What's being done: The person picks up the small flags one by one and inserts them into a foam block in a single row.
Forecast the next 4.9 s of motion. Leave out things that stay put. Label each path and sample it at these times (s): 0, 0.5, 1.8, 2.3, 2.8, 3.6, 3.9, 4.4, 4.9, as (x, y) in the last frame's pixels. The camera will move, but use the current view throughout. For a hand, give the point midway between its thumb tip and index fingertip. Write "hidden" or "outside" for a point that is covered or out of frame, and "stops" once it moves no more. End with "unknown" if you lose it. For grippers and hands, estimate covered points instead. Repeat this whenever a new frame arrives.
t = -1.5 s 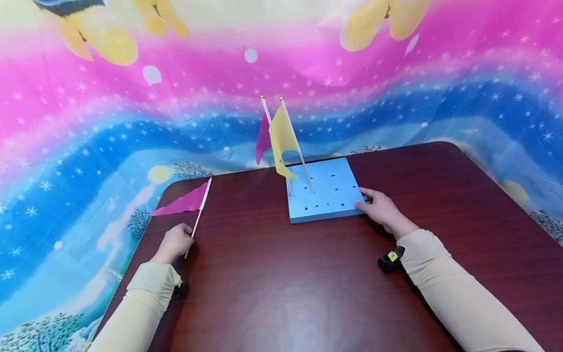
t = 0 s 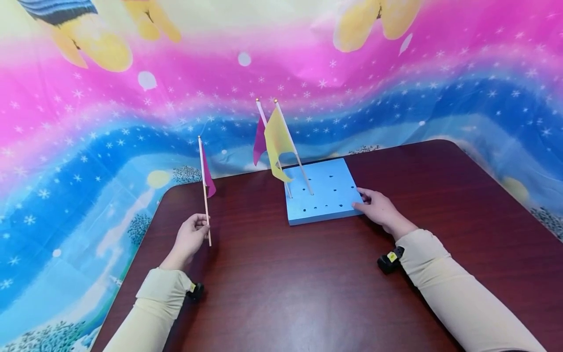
pink pennant flag on stick: (207, 186) (209, 169) (265, 134) (277, 122) (301, 121) (308, 128) (309, 129) (319, 130) (321, 131)
left hand: (210, 224) (222, 212) (281, 188) (300, 182) (321, 180) (332, 178) (335, 176) stops

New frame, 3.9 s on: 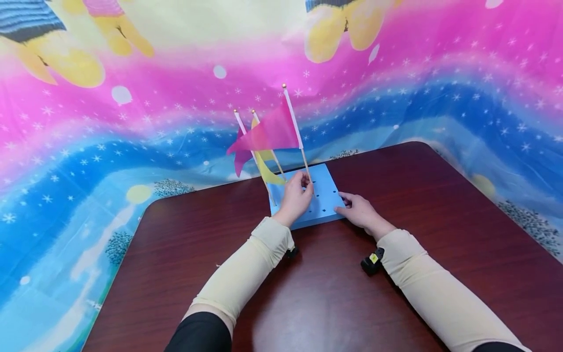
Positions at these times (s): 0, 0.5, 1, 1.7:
pink pennant flag on stick: (288, 136) (298, 136) (301, 138) (301, 141)

